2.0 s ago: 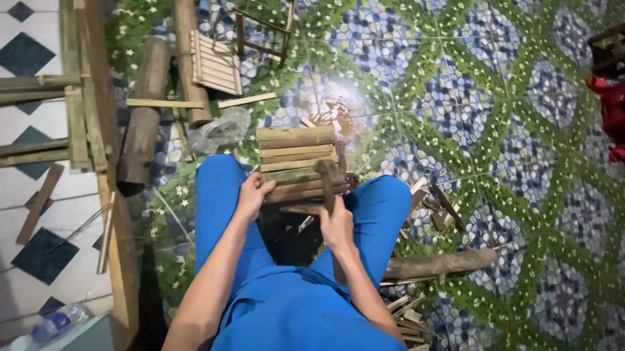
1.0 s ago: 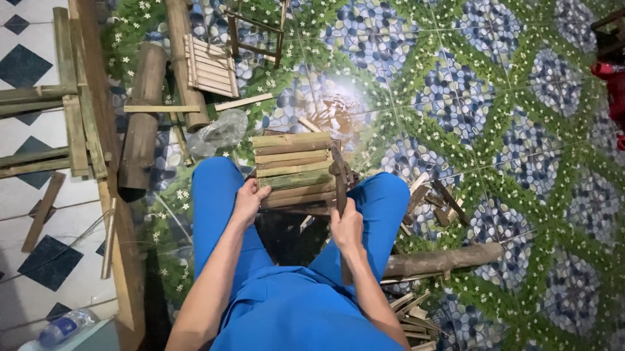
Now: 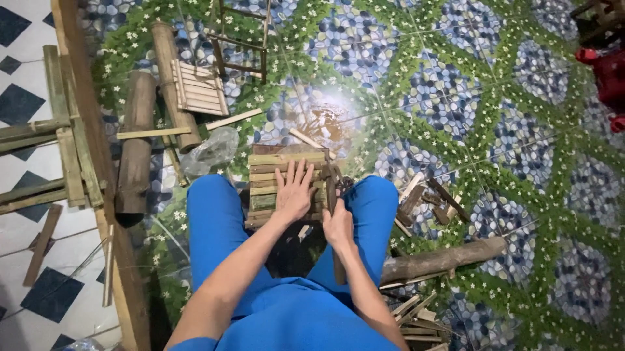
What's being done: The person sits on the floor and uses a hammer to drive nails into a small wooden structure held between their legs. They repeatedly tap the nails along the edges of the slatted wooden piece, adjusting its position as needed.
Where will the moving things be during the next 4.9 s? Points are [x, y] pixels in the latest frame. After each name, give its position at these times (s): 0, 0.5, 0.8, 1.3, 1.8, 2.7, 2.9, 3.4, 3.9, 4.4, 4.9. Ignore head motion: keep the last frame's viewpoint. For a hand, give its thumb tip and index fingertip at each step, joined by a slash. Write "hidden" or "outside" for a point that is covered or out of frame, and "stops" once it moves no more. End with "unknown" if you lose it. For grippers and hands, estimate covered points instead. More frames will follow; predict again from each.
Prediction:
claw hammer: [332, 200] [329, 199] [331, 198] [331, 201] [333, 202] [338, 209] [338, 212] [339, 216] [335, 217] [331, 201] [332, 200]
left hand: [315, 189]/[313, 166] [313, 188]/[313, 166] [309, 189]/[307, 168] [310, 190]/[307, 171] [310, 189]/[307, 171] [309, 190]/[306, 172] [310, 190]/[306, 172] [314, 200]/[306, 181] [312, 223]/[299, 187] stops
right hand: [324, 210]/[331, 204] [323, 213]/[333, 202] [324, 210]/[335, 197] [324, 212]/[332, 203] [324, 213]/[331, 206] [331, 220]/[338, 212] [331, 223]/[336, 219] [331, 225]/[335, 221] [329, 227]/[334, 224] [326, 210]/[332, 201] [327, 210]/[333, 202]

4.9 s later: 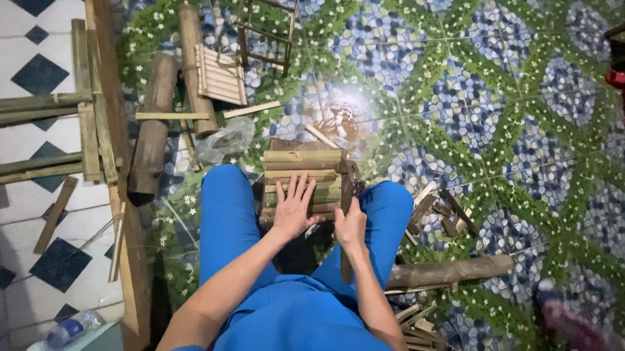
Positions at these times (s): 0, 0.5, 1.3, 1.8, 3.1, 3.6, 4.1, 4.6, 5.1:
claw hammer: [346, 198] [345, 210] [346, 204] [347, 205] [349, 204] [349, 207] [350, 209] [350, 212] [348, 215]
left hand: [322, 219]/[314, 182] [319, 223]/[312, 182] [273, 176]/[265, 177] [273, 176]/[264, 171] stops
right hand: [339, 208]/[346, 200] [339, 219]/[345, 215] [339, 216]/[346, 210] [340, 216]/[349, 208] [342, 213]/[350, 206] [345, 218]/[353, 211] [344, 221]/[349, 216] [343, 220]/[349, 216] [340, 227]/[346, 223]

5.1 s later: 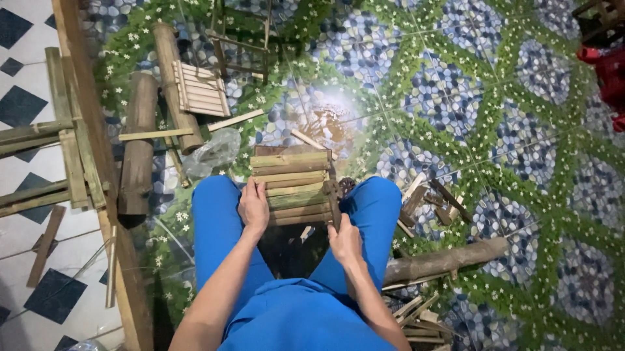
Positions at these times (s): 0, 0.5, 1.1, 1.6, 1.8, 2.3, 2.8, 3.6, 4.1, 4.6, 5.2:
claw hammer: [336, 214] [338, 212] [335, 213] [337, 213] [338, 213] [337, 212] [335, 214] [334, 210] [336, 205] [337, 207] [334, 189]
right hand: [329, 227]/[335, 223] [330, 224]/[335, 220] [328, 225]/[333, 220] [329, 225]/[335, 221] [331, 224]/[336, 221] [332, 222]/[335, 220] [329, 224]/[334, 219] [329, 223]/[336, 218] [327, 220]/[333, 216] [330, 218]/[337, 209] [325, 203]/[334, 193]

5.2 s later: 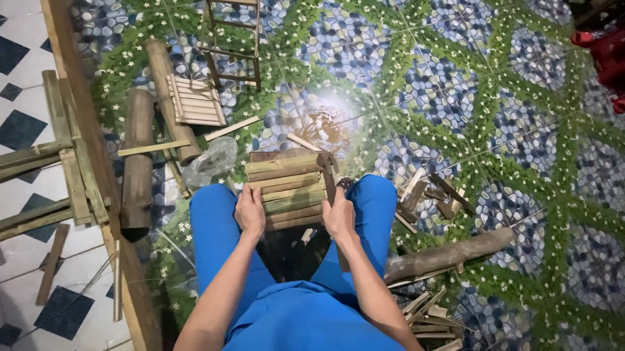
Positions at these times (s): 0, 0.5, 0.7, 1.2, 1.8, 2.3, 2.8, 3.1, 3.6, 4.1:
claw hammer: [330, 188] [328, 183] [327, 184] [328, 187] [329, 195] [332, 206] [338, 209] [336, 210] [333, 204] [335, 205]
left hand: [258, 189]/[247, 183] [257, 187]/[247, 183] [258, 171]/[248, 173] [257, 167]/[254, 175] [255, 165]/[247, 165] [249, 167]/[251, 167] [251, 165]/[252, 168] [251, 166]/[252, 169] [251, 166]/[252, 169] [249, 169]/[247, 171]
right hand: [322, 203]/[330, 192] [322, 195]/[330, 185] [319, 197]/[328, 187] [321, 197]/[331, 186] [322, 208]/[334, 192] [326, 216]/[332, 212] [332, 219]/[337, 215] [329, 219]/[334, 216] [325, 214]/[331, 211] [329, 214]/[334, 210]

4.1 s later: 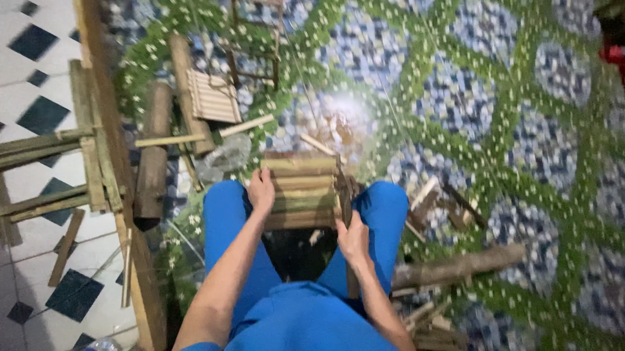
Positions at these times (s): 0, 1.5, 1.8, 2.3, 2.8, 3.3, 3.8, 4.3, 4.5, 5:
left hand: [264, 169]/[261, 171] [274, 181]/[261, 178] stops
right hand: [340, 220]/[345, 216] [343, 227]/[346, 224] [341, 227]/[345, 222] [340, 227]/[344, 222] [342, 229]/[346, 225] [341, 230]/[345, 224] [339, 229]/[343, 226] [340, 230]/[345, 224] [339, 231]/[343, 226] [341, 236]/[346, 229]

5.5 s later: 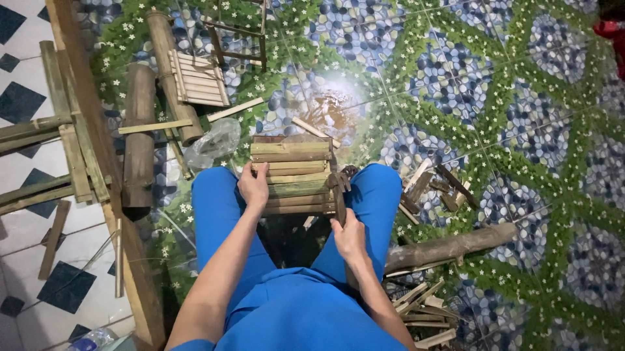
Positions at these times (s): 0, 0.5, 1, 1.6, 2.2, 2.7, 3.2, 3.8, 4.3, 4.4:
claw hammer: [340, 210] [337, 210] [340, 215] [339, 198] [335, 179] [329, 173] [334, 180] [332, 190] [335, 197] [336, 197]
left hand: [266, 164]/[252, 163] [282, 172]/[259, 156] [307, 198]/[316, 176] [316, 195]/[302, 160] [262, 158]/[254, 167] stops
right hand: [332, 219]/[337, 216] [331, 221]/[335, 216] [333, 227]/[338, 222] [333, 210]/[338, 205] [327, 191]/[336, 181] [322, 184]/[328, 179] [327, 192]/[335, 182] [325, 200]/[332, 194] [326, 209]/[336, 200] [330, 209]/[334, 202]

